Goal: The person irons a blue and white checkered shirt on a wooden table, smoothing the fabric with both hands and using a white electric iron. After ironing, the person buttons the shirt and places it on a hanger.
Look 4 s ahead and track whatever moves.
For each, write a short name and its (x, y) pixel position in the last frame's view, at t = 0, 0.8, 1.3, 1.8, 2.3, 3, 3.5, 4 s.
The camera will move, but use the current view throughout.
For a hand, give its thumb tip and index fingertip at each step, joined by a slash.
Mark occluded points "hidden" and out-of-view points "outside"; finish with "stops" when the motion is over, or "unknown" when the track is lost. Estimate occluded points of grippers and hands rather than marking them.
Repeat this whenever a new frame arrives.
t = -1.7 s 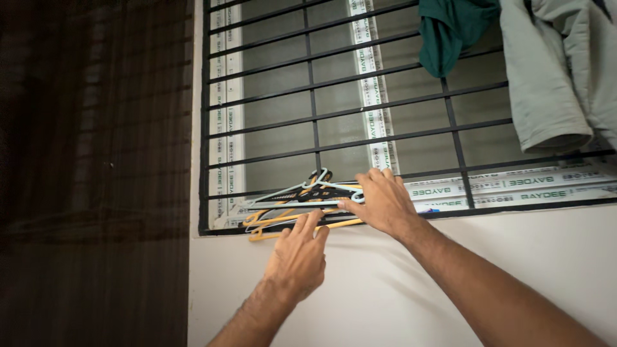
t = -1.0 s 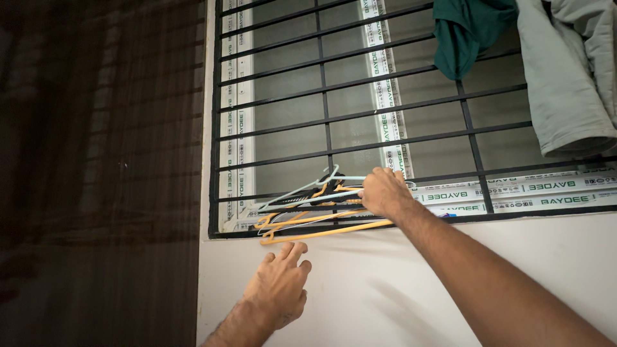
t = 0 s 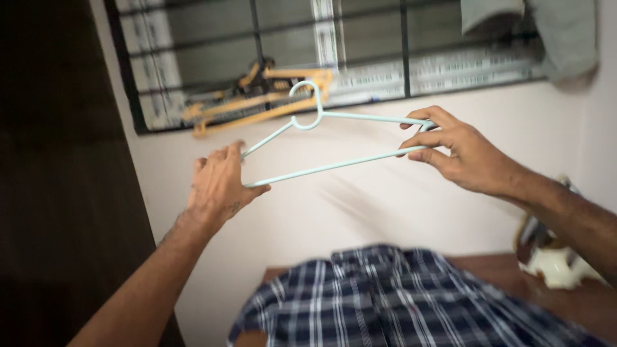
light blue plastic hanger: (316, 140) (344, 251) (348, 262) (354, 274) (371, 277) (389, 264) (388, 267) (383, 286)
blue and white checkered shirt: (386, 308) (386, 308) outside outside outside outside outside outside
left hand: (268, 190)/(238, 144) (323, 297)/(295, 278) (327, 309)/(297, 273) (329, 321)/(301, 285) (356, 314)/(324, 278) (364, 299)/(347, 262) (351, 310)/(348, 311) (310, 277)/(317, 282)
right hand: (409, 159)/(398, 152) (377, 277)/(407, 268) (423, 272)/(425, 272) (430, 264)/(428, 252) (401, 264)/(399, 263) (396, 294)/(389, 291) (396, 290)/(393, 289) (396, 307)/(396, 310)

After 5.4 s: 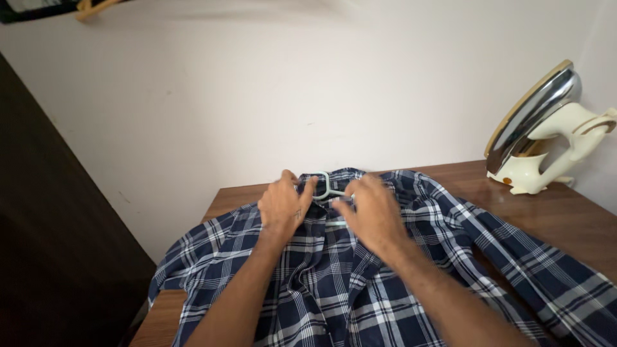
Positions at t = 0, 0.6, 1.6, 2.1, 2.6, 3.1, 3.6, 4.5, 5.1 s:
blue and white checkered shirt: (337, 280) (354, 289) (356, 297) (355, 300) (352, 299) (347, 301) (349, 294) (350, 285) (350, 286)
left hand: (316, 180)/(294, 184) (309, 189)/(302, 174) (339, 264)/(303, 229) (315, 307)/(285, 271) (315, 238)/(312, 190) (316, 248)/(320, 242) (324, 249)/(322, 244) (327, 245)/(330, 246) (327, 247)/(329, 248)
right hand: (331, 203)/(346, 198) (383, 181)/(395, 165) (354, 207)/(378, 223) (387, 313)/(418, 305) (360, 233)/(403, 225) (331, 250)/(353, 248) (347, 227)/(349, 234) (345, 244)/(346, 237) (345, 242)/(343, 235)

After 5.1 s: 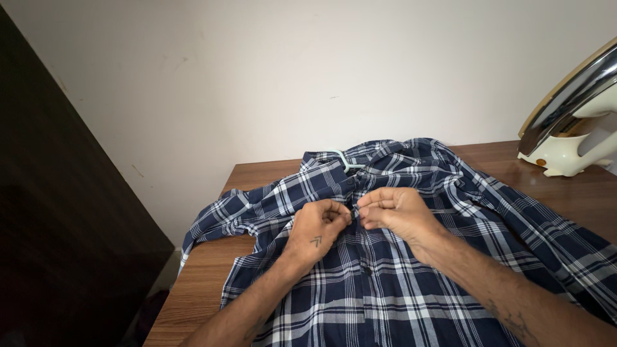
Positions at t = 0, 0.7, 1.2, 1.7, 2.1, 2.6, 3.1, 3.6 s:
blue and white checkered shirt: (364, 255) (363, 257) (363, 257) (363, 257) (360, 261) (375, 266) (373, 260) (369, 265)
left hand: (346, 217)/(347, 218) (351, 213)/(350, 217) (349, 215)/(348, 216) (345, 218)/(329, 210) (342, 221)/(329, 215) (392, 315)/(366, 284) (331, 218)/(332, 211) (346, 233)/(347, 230)
right hand: (363, 213)/(360, 207) (359, 222)/(356, 213) (362, 222)/(358, 214) (359, 226)/(355, 216) (365, 225)/(360, 222) (382, 240)/(396, 253) (354, 232)/(391, 238) (370, 235)/(374, 236)

